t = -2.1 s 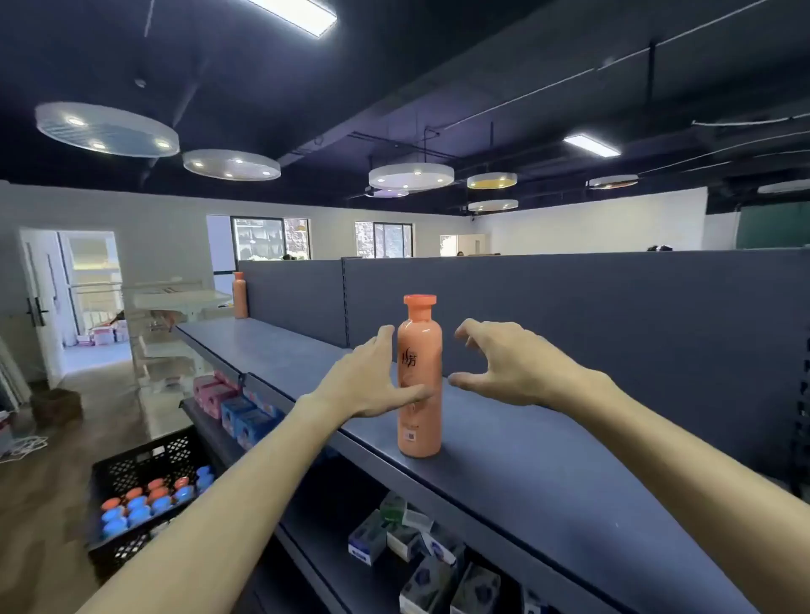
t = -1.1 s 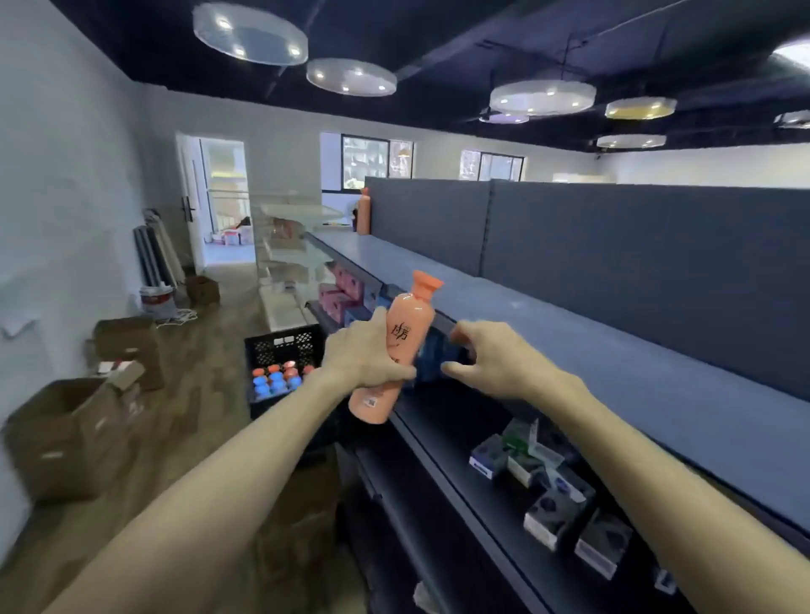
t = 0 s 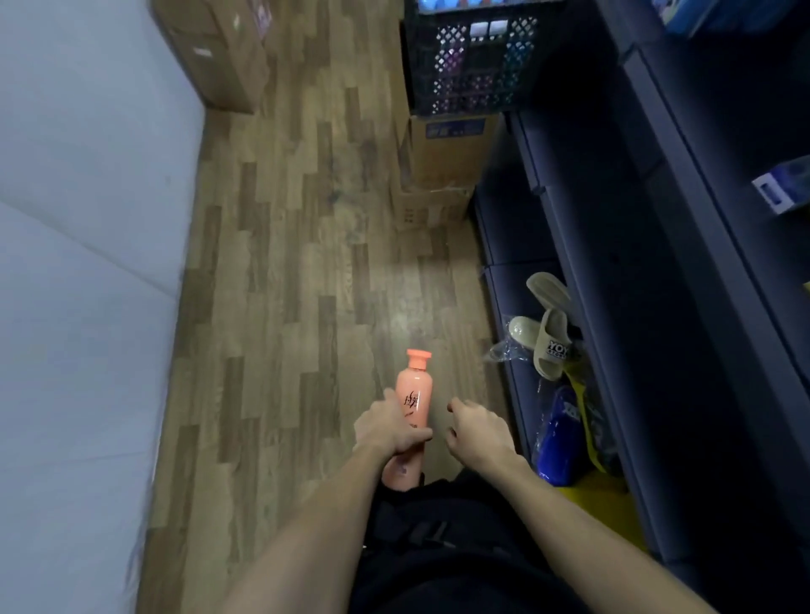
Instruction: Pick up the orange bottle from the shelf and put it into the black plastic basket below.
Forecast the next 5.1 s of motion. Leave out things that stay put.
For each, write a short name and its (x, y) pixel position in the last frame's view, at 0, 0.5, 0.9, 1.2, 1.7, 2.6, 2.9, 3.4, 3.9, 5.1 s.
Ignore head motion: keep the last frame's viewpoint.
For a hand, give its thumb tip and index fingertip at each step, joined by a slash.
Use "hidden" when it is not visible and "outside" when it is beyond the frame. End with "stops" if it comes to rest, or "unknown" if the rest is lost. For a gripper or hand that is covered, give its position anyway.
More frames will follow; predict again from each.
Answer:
orange shampoo bottle: (410, 418) (395, 360) (399, 247) (399, 215) (351, 125) outside outside outside outside outside
left hand: (430, 431)/(393, 406) (415, 365)/(380, 352) (420, 249)/(385, 247) (417, 215)/(384, 217) (370, 126)/(345, 133) outside outside outside outside outside
right hand: (449, 428)/(451, 412) (440, 357)/(441, 348) (437, 246)/(437, 244) (431, 214)/(428, 209) (384, 127)/(386, 128) outside outside outside outside outside

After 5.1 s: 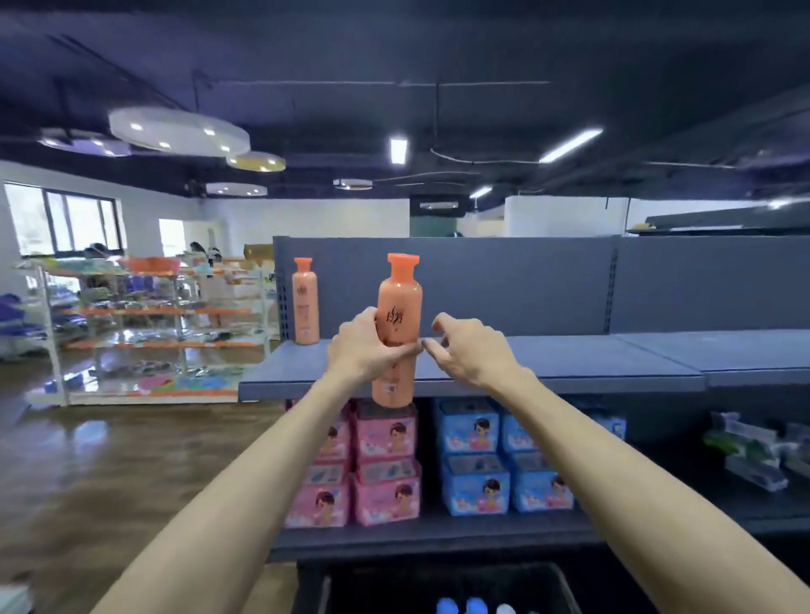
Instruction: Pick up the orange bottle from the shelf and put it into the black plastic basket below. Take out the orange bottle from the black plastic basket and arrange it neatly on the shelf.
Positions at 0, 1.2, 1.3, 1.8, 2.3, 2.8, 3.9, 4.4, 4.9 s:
orange shampoo bottle: (397, 332) (332, 318) (324, 316) (307, 310) (305, 305) stops
left hand: (427, 343)/(390, 332) (345, 335)/(317, 327) (338, 338)/(308, 329) (319, 331)/(297, 329) (315, 326)/(293, 323) (309, 324)/(289, 322) (320, 349)/(320, 324) (342, 473)/(348, 446) outside
right hand: (425, 339)/(438, 332) (357, 335)/(363, 321) (354, 334)/(359, 321) (342, 340)/(346, 327) (337, 329)/(340, 317) (334, 339)/(332, 323) (342, 354)/(347, 330) (387, 459)/(389, 432) outside

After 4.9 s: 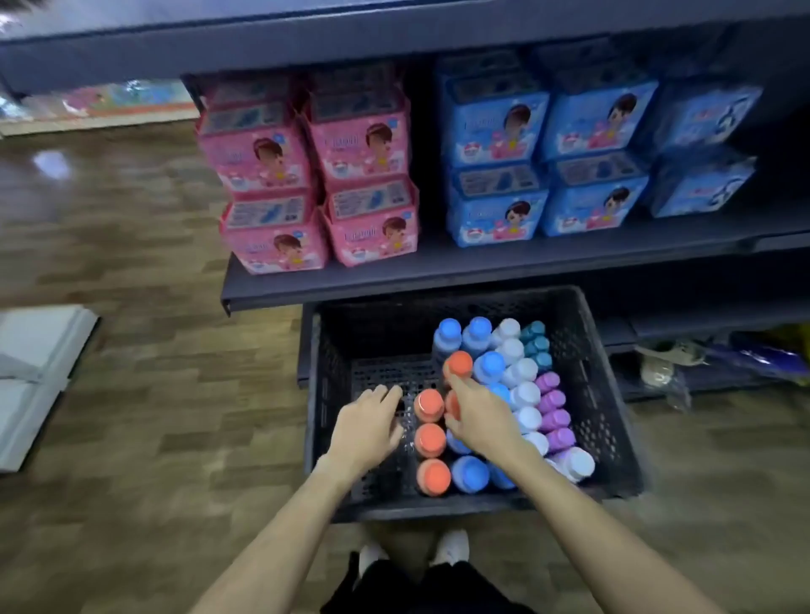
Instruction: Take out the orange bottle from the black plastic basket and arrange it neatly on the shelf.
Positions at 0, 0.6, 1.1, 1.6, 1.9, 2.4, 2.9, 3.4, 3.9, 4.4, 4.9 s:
orange shampoo bottle: (429, 406) (415, 407) (412, 403) (400, 351) (401, 297) outside outside outside outside outside outside
left hand: (396, 430)/(394, 404) (380, 418)/(383, 397) (366, 415)/(373, 398) (356, 369)/(356, 354) (349, 313)/(348, 292) (224, 22)/outside outside outside outside outside outside
right hand: (449, 412)/(448, 385) (421, 401)/(424, 390) (419, 403)/(423, 387) (392, 360)/(411, 329) (383, 303)/(401, 260) outside outside outside outside outside outside

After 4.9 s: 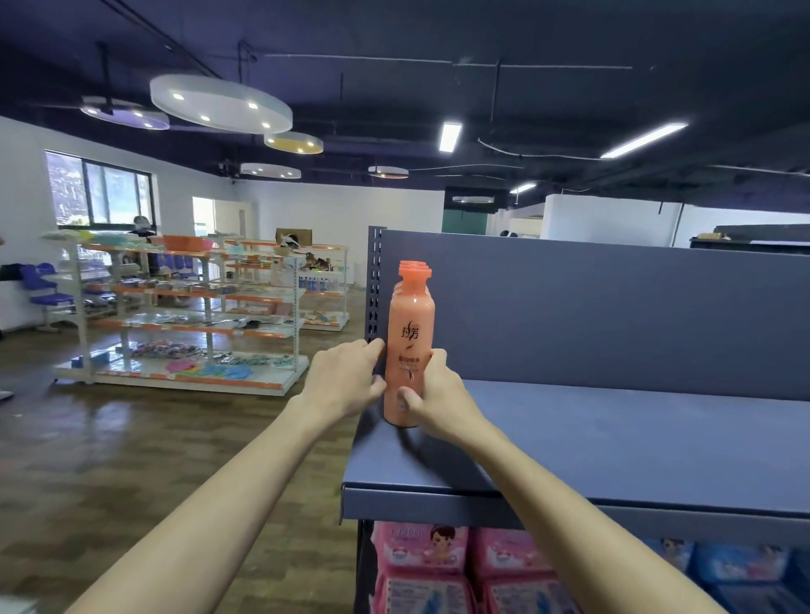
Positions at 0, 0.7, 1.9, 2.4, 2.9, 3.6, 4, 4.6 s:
orange shampoo bottle: (409, 344) (437, 351) stops
orange shampoo bottle: outside outside outside outside outside outside outside (633, 607)
left hand: (382, 371)/(373, 357) (490, 398)/(479, 389) outside outside outside outside outside outside
right hand: (404, 387)/(421, 368) (539, 411)/(555, 376) outside outside outside outside outside (649, 595)/(637, 547)

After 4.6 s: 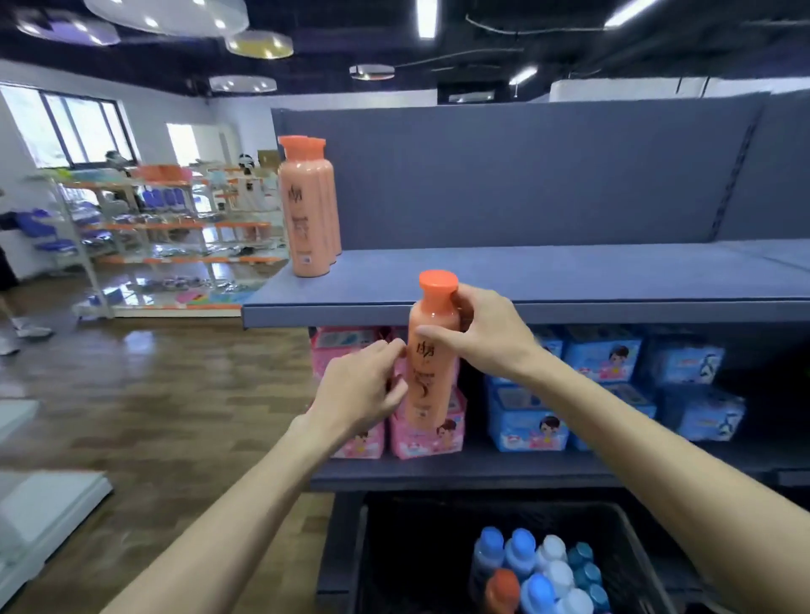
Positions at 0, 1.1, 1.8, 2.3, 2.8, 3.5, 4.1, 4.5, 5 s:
orange shampoo bottle: (432, 352) (415, 226) (321, 228) (303, 232) (297, 237) (298, 232) (286, 229) stops
left hand: (404, 378)/(400, 363) (352, 258)/(351, 240) (271, 253)/(268, 237) (273, 242)/(271, 223) (269, 242)/(274, 224) (250, 241)/(250, 220) (379, 277)/(382, 265) (459, 392)/(458, 381) outside/(452, 602)
right hand: (419, 330)/(425, 309) (402, 257)/(421, 227) (303, 268)/(325, 247) (284, 261)/(307, 252) (283, 265)/(310, 254) (283, 271)/(315, 257) (423, 292)/(430, 269) (522, 407)/(527, 382) outside

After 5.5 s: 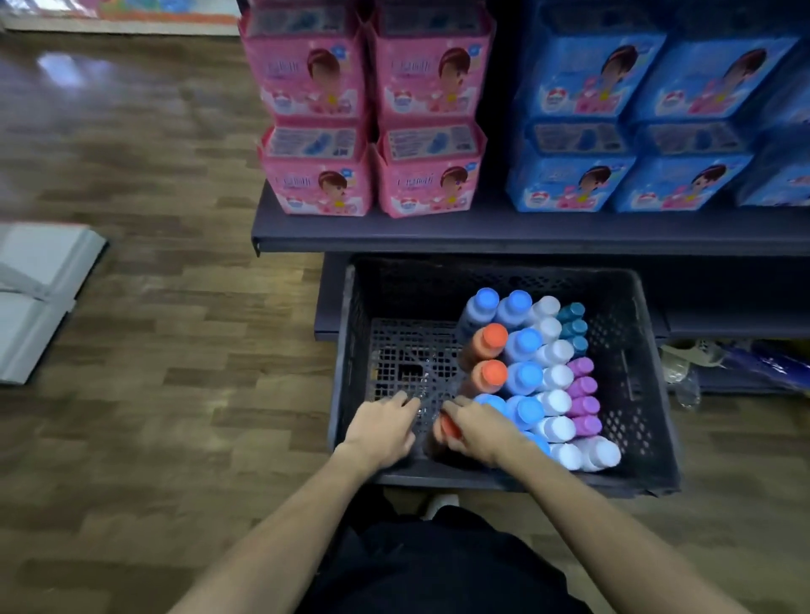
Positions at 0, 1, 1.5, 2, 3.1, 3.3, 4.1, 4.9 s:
orange shampoo bottle: (444, 429) (408, 399) (424, 397) (458, 331) hidden hidden hidden outside
left hand: (411, 427)/(413, 402) (395, 413)/(393, 398) (398, 411)/(399, 386) (409, 351)/(408, 321) outside outside outside outside
right hand: (448, 435)/(450, 414) (406, 414)/(419, 403) (416, 419)/(437, 398) (445, 332)/(476, 309) outside unknown

